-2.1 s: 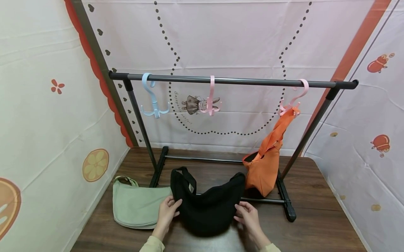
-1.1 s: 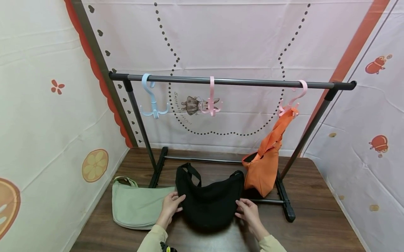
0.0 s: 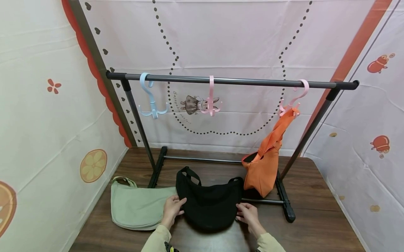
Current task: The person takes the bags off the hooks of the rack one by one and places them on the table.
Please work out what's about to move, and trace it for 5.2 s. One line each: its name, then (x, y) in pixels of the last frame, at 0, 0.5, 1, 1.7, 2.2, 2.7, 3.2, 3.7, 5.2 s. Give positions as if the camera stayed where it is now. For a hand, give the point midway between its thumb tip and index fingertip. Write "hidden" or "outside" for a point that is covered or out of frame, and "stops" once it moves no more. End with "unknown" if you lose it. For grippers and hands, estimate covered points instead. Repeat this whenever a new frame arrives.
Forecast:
left hand: (180, 199) (180, 200) (176, 193) (196, 159) (233, 137) (274, 110) (303, 94) (310, 91) (306, 88)
right hand: (235, 206) (235, 207) (238, 203) (242, 194) (260, 189) (261, 190) (260, 191) (262, 192) (281, 150)

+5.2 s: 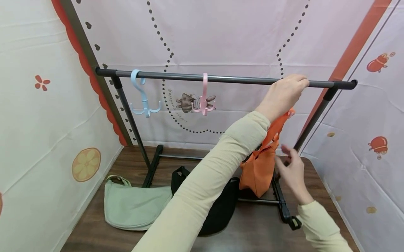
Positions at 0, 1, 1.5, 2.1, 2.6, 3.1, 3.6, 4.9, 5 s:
orange shoulder bag: (259, 171) (259, 171) (260, 171) (265, 164) (267, 159) (262, 175) (271, 195) (267, 203) (266, 204)
left hand: (303, 87) (303, 87) (303, 87) (300, 87) (301, 88) (302, 88) (304, 83) (227, 192) (228, 195)
right hand: (277, 151) (284, 115) (287, 108) (302, 95) (307, 95) (308, 100) (313, 102) (313, 110) (312, 113)

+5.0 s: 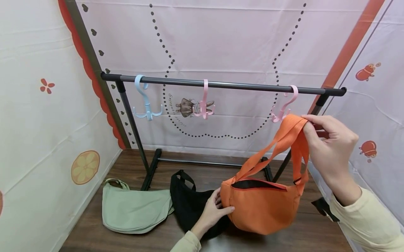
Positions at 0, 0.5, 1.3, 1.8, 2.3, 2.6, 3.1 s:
orange shoulder bag: (263, 204) (262, 208) (253, 200) (244, 206) (245, 220) (244, 220) hidden
left hand: (226, 197) (229, 210) (214, 207) (203, 208) (199, 207) (197, 206) unknown
right hand: (304, 116) (303, 124) (303, 130) (284, 143) (269, 160) (267, 167) unknown

